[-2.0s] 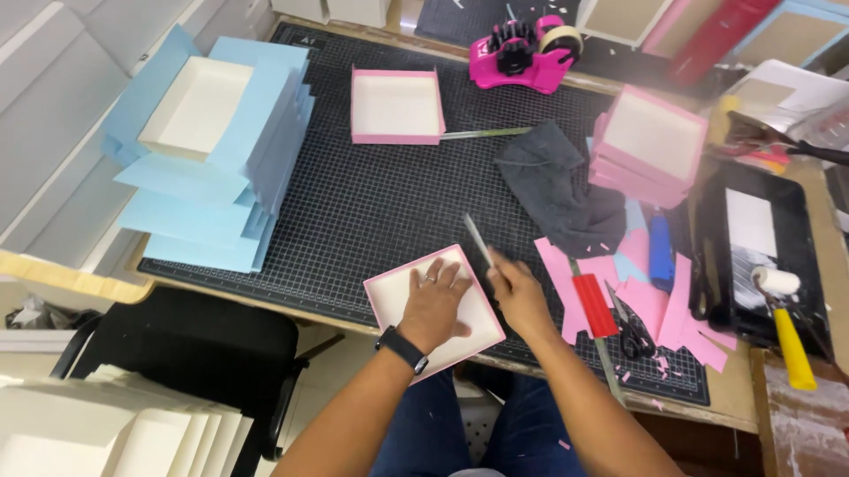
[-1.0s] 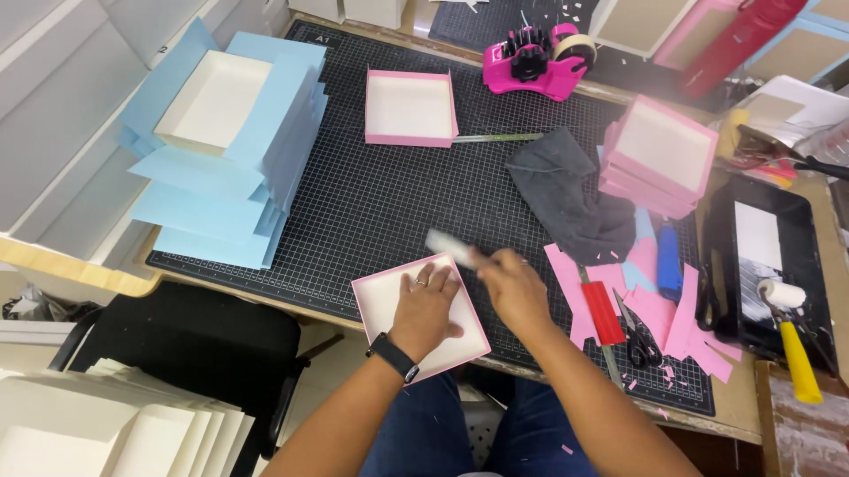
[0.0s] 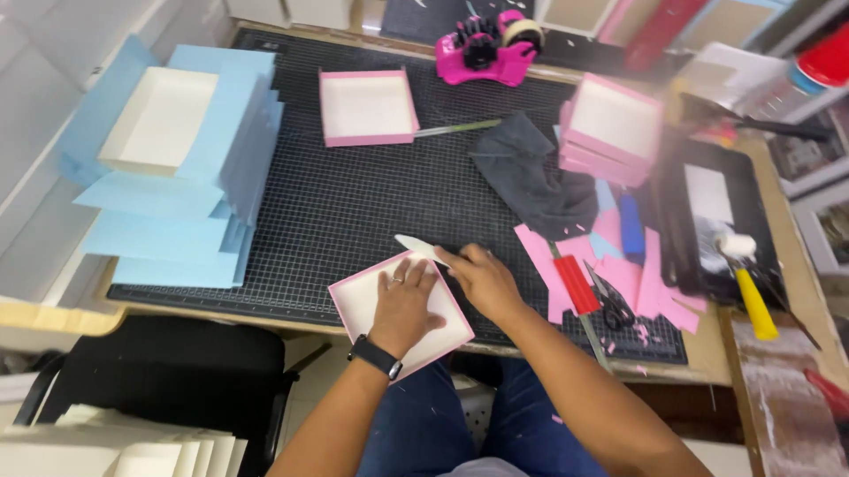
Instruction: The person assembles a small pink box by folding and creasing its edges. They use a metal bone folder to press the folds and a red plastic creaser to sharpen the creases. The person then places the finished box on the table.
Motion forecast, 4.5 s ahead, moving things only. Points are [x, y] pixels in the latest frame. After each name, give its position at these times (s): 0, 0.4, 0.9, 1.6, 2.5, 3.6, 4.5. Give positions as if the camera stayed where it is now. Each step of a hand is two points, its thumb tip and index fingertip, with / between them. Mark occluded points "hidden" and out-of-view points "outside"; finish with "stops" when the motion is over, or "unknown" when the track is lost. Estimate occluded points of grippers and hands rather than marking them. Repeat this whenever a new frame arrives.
pink square box with white interior: [399, 314] [402, 314] [451, 281] [445, 268] [444, 271] stops
white bone folder: [431, 252] [614, 240] [627, 267] stops
red plastic creaser: [576, 285] [576, 285] [582, 267] [481, 220] [479, 215] [479, 227] [520, 269]
left hand: [444, 322]/[436, 276] [431, 366]/[438, 352] [436, 253]/[435, 228] [461, 275]/[454, 242] [463, 253]/[450, 222] [459, 255]/[444, 226] [458, 255]/[443, 225]
right hand: [451, 272]/[440, 259] [618, 264]/[625, 241] [587, 278]/[590, 256] [486, 228]/[477, 217] [489, 231]/[476, 210] [487, 237]/[474, 227] [501, 275]/[511, 275]

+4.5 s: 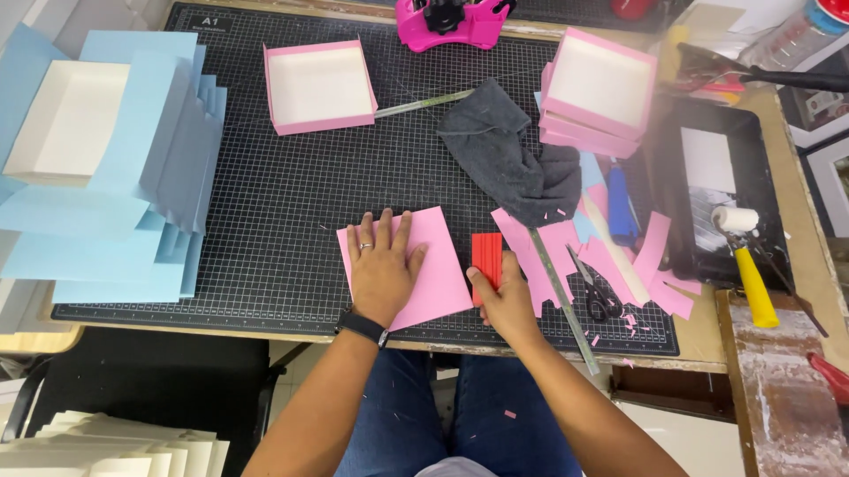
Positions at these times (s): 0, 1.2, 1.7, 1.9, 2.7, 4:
pink square box with white interior: [405, 269] [404, 270] [402, 270] [404, 269] [403, 270] [386, 268]
red plastic creaser: [486, 266] [479, 249] [479, 250] [476, 235] [462, 183] [419, 210]
left hand: [424, 248]/[407, 215] [423, 248]/[407, 215] [423, 247]/[407, 215] [423, 247]/[407, 215] [423, 247]/[406, 214] [402, 238]/[392, 206]
right hand: [471, 270]/[483, 267] [463, 254]/[477, 249] [467, 256]/[482, 249] [464, 241]/[479, 234] [451, 188]/[466, 181] [436, 217]/[421, 205]

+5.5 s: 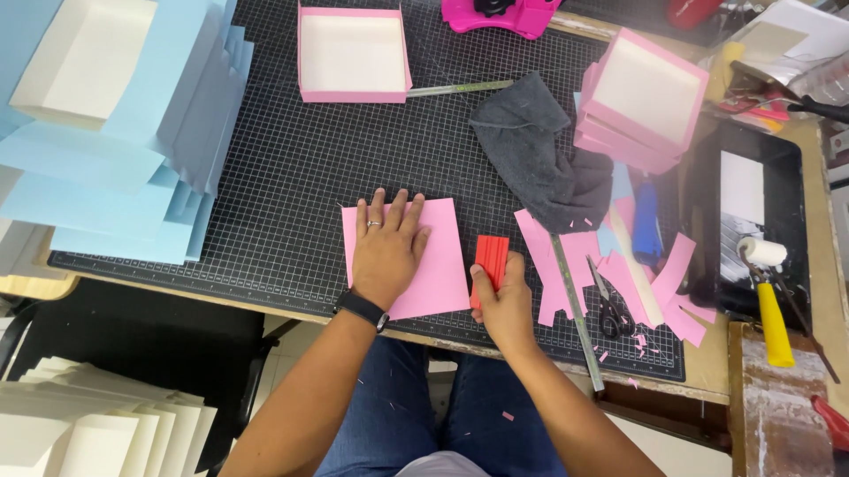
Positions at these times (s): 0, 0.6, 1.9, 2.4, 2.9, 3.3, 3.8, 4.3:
red plastic creaser: [490, 269] [482, 249] [440, 185] [495, 226] [471, 371] [480, 274] [481, 221] [510, 209]
left hand: [427, 229]/[421, 197] [425, 234]/[419, 200] [414, 347]/[443, 275] [426, 250]/[431, 217] [449, 234]/[442, 199] stops
right hand: [476, 268]/[490, 262] [470, 246]/[487, 240] [428, 196]/[436, 179] [499, 233]/[491, 217] [515, 370]/[472, 351] [498, 285]/[484, 262] [483, 238]/[479, 210] [508, 224]/[507, 203]

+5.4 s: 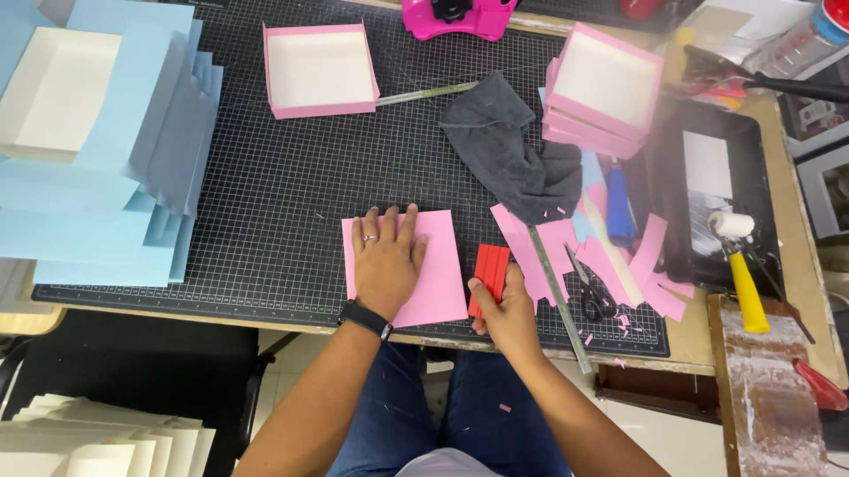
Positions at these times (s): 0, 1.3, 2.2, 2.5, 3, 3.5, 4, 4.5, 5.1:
red plastic creaser: [488, 278] [470, 193] [474, 222] [471, 208] [474, 203] [470, 209] [473, 196] [471, 213] [476, 222]
right hand: [472, 281]/[485, 280] [458, 196]/[471, 192] [456, 225]/[472, 221] [457, 210]/[472, 205] [458, 206]/[472, 205] [455, 213]/[469, 209] [458, 199]/[473, 197] [456, 216]/[470, 212] [459, 227]/[473, 223]

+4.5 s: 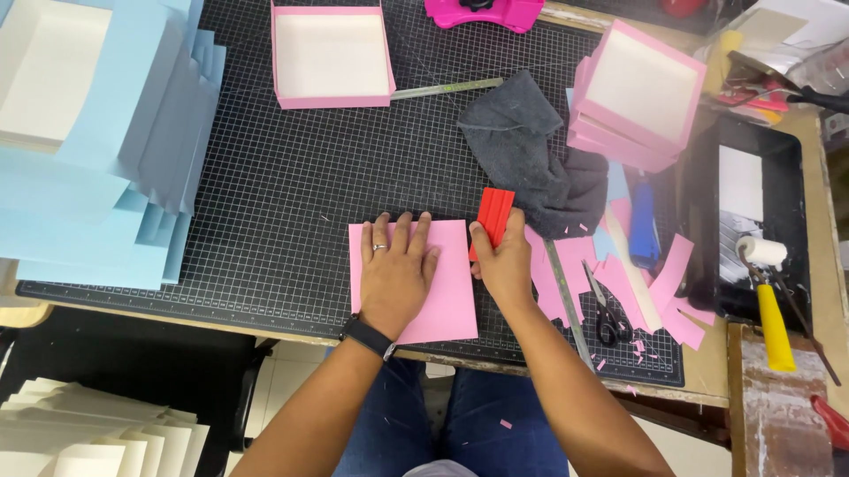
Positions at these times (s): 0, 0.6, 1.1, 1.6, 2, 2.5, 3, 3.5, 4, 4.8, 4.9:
red plastic creaser: [492, 221] [497, 231] [493, 207] [493, 193] [496, 179] [482, 323] [476, 223] [485, 276] [458, 249] [499, 317] [493, 322]
right hand: [476, 225]/[491, 220] [479, 236]/[493, 232] [476, 211]/[493, 206] [477, 197]/[493, 193] [488, 183]/[499, 176] [499, 323]/[476, 308] [477, 231]/[469, 211] [494, 282]/[479, 261] [477, 252]/[461, 232] [479, 307]/[493, 301] [473, 310]/[487, 305]

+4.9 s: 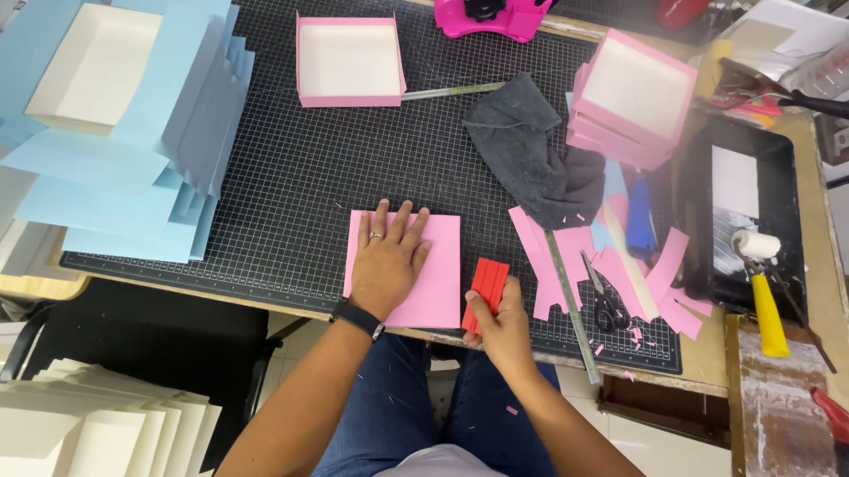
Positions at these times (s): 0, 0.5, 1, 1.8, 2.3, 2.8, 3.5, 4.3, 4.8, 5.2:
pink square box with white interior: [403, 268] [404, 268] [403, 267] [403, 268] [400, 269] [404, 272] [417, 275] [420, 277] [434, 283] [435, 282]
white bone folder: [630, 262] [630, 262] [630, 262] [630, 262] [630, 262] [630, 262] [648, 248] [490, 216] [425, 212] [431, 206]
red plastic creaser: [486, 293] [480, 291] [480, 255] [477, 173] [460, 210] [520, 219] [514, 247] stops
left hand: [428, 245]/[425, 212] [428, 244]/[427, 212] [428, 244]/[426, 212] [427, 244]/[425, 212] [425, 246]/[422, 213] [419, 260]/[411, 220] [410, 301]/[385, 254] [416, 302]/[392, 256] [423, 306]/[411, 252] [421, 305]/[410, 255]
right hand: [470, 291]/[484, 288] [468, 293]/[482, 286] [467, 260]/[484, 251] [470, 184]/[486, 178] [476, 232]/[471, 213] [521, 227]/[527, 210] [648, 281]/[653, 281] [523, 237]/[500, 218] [465, 216]/[440, 211] [472, 208]/[445, 203]

